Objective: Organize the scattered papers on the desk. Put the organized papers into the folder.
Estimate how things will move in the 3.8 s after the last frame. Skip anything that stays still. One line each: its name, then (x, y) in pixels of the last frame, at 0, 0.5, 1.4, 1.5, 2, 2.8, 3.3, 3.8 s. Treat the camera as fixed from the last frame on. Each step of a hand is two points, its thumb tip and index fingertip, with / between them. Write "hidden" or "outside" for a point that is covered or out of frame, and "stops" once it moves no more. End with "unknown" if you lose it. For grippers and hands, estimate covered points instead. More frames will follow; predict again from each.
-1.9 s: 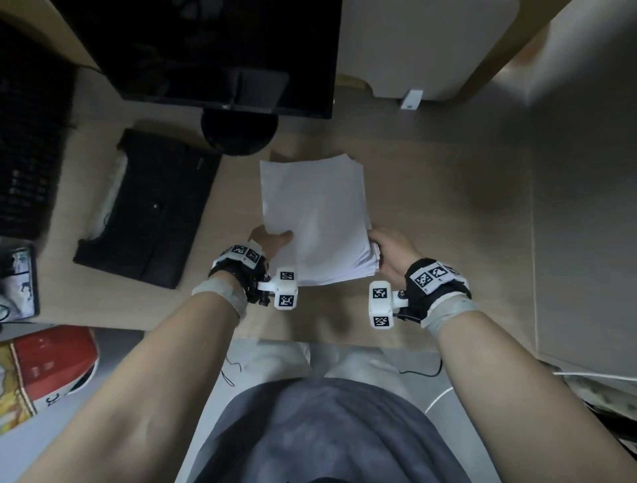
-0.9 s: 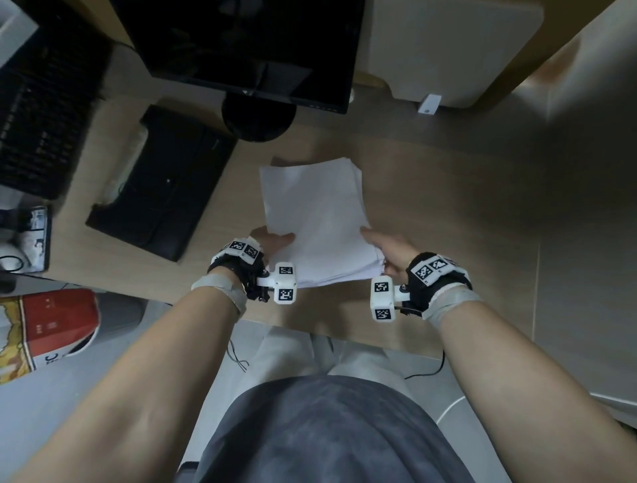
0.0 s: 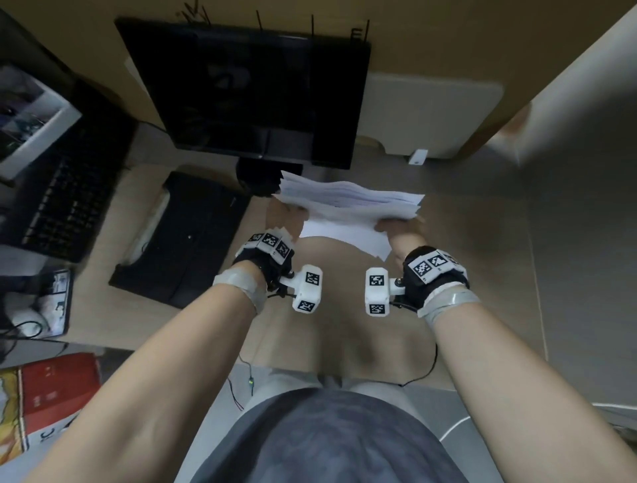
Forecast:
stack of white papers: (347, 209) (346, 212) (350, 198) (352, 199) (353, 196) (336, 273) (324, 272) (324, 261)
left hand: (303, 214)/(297, 211) (310, 215)/(296, 203) (317, 210)/(308, 202) (313, 217)/(310, 206) (320, 212)/(310, 195) (306, 272)/(294, 263) (224, 263)/(223, 258) (141, 272)/(129, 265)
right hand: (377, 227)/(378, 219) (374, 228)/(386, 218) (374, 217)/(383, 213) (373, 218)/(386, 214) (367, 212)/(374, 214) (359, 265)/(368, 263) (315, 247)/(323, 237) (214, 261)/(223, 247)

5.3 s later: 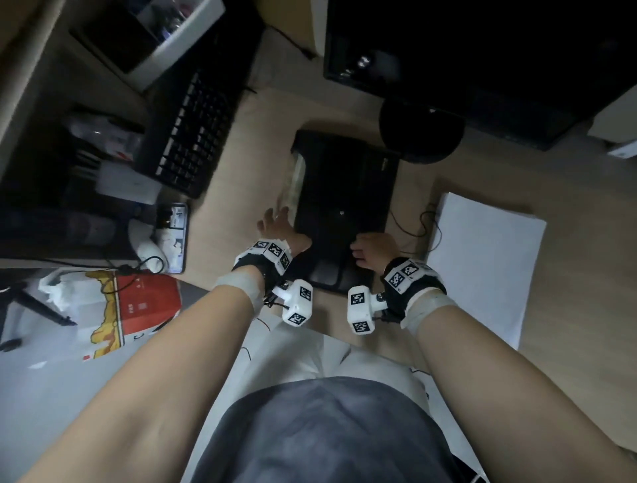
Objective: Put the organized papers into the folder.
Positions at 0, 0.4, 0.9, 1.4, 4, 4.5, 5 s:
stack of white papers: (484, 267) (484, 267) (484, 267) (484, 267) (440, 198) (307, 199) (303, 209)
black document folder with elastic strap: (342, 211) (358, 194) (331, 195) (348, 205) (359, 186) stops
left hand: (302, 244)/(286, 211) (307, 190)/(312, 205) (269, 202)/(265, 196) (349, 230)/(304, 213) (338, 219)/(305, 241) (283, 202)/(275, 222) (274, 218)/(271, 219)
right hand: (357, 246)/(357, 244) (332, 192)/(330, 199) (286, 237)/(273, 218) (418, 235)/(417, 225) (469, 211)/(474, 207) (331, 209)/(339, 211) (320, 229)/(334, 219)

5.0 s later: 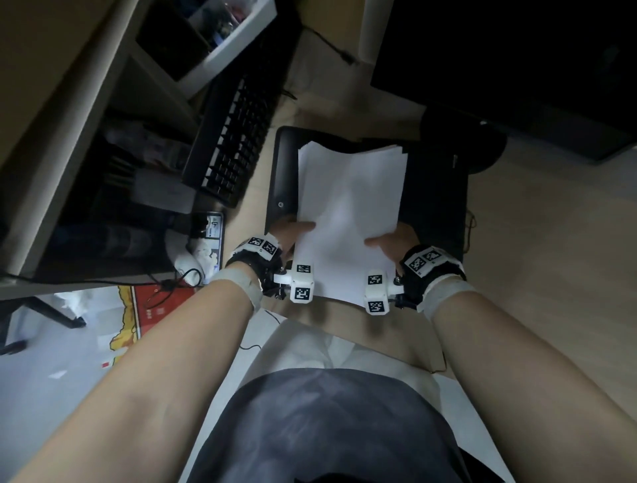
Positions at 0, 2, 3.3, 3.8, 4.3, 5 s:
stack of white papers: (346, 221) (313, 221) (332, 215) (345, 221) stops
black document folder with elastic strap: (428, 199) (428, 199) (416, 205) (419, 209) (426, 215) (435, 222)
left hand: (317, 231)/(311, 230) (298, 239)/(287, 237) (304, 222)/(288, 219) (329, 236)/(303, 232) (324, 232)/(298, 224) (329, 236)/(311, 230)
right hand: (365, 242)/(376, 231) (359, 219)/(420, 197) (382, 242)/(410, 193) (384, 243)/(407, 196) (394, 249)/(414, 189) (397, 252)/(405, 204)

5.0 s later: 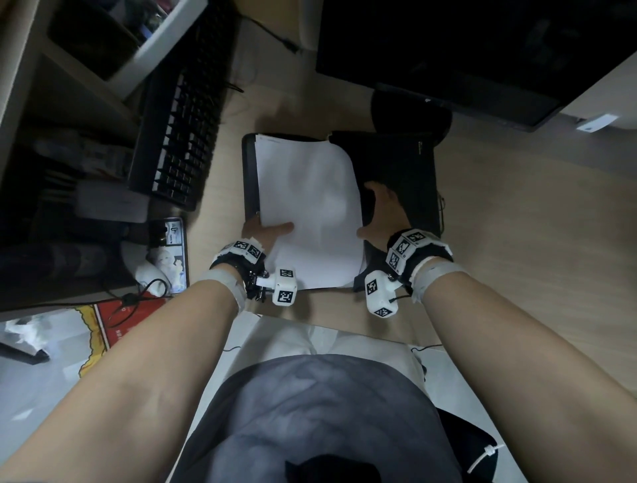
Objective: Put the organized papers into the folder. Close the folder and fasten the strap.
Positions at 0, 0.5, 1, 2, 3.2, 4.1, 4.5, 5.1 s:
stack of white papers: (311, 213) (322, 213) (328, 213) (326, 211) (354, 188) stops
black document folder with elastic strap: (390, 199) (404, 200) (402, 200) (401, 206) (404, 203) (416, 203) (407, 202) (417, 203)
left hand: (294, 227)/(276, 224) (301, 215)/(266, 220) (323, 227)/(301, 227) (323, 195)/(289, 208) (369, 173)/(333, 167) (396, 214)/(388, 200) (401, 214)/(390, 192) (409, 227)/(405, 202)
right hand: (362, 234)/(364, 187) (366, 258)/(382, 240) (390, 249)/(377, 221) (433, 198)/(450, 194) (442, 207)/(442, 200) (473, 221)/(471, 209) (456, 204)/(465, 185) (510, 199)/(507, 208)

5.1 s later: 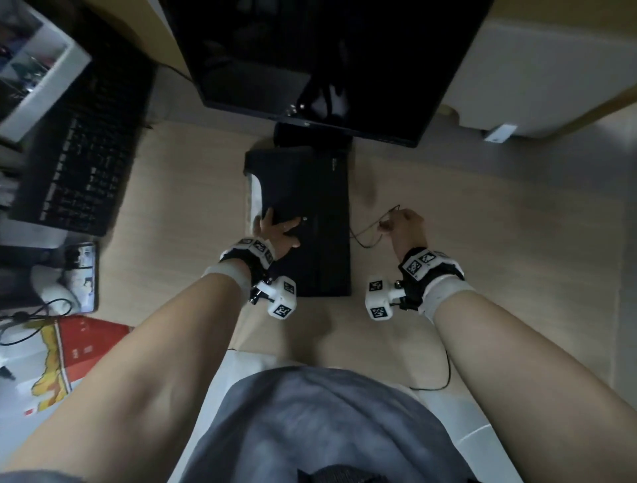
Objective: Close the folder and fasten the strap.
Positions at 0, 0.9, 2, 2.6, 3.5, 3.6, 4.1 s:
black document folder with elastic strap: (302, 221) (318, 228) (346, 232) stops
left hand: (297, 245)/(299, 221) (331, 272)/(328, 263) (311, 218)/(313, 228) (330, 230)/(321, 234) (326, 215)/(319, 223) (322, 223)/(316, 232) (327, 249)/(321, 252)
right hand: (389, 214)/(386, 222) (455, 274)/(452, 283) (374, 216)/(362, 216) (360, 262)/(353, 252) (360, 259)/(354, 247) stops

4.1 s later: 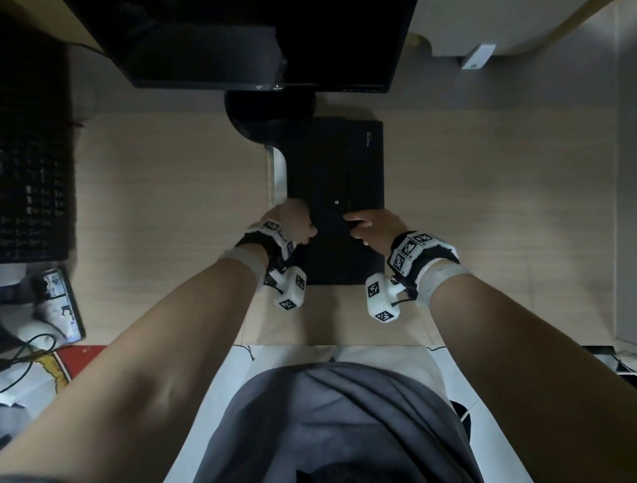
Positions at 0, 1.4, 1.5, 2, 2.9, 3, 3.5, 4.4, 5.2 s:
black document folder with elastic strap: (331, 202) (343, 200) (345, 197) (341, 200) (332, 201) (332, 202) (338, 199) stops
left hand: (313, 226)/(307, 230) (399, 217)/(393, 217) (398, 209)/(393, 211) (376, 183)/(374, 180) (311, 213)/(310, 213) (318, 221)/(316, 221) (368, 205)/(365, 205) (325, 196)/(324, 199) (344, 190)/(340, 191)
right hand: (352, 231)/(342, 216) (375, 262)/(374, 263) (379, 256)/(375, 262) (404, 221)/(404, 240) (396, 223)/(393, 239) (402, 229)/(398, 247) (443, 234)/(434, 249) (396, 210)/(394, 216) (384, 210)/(379, 212)

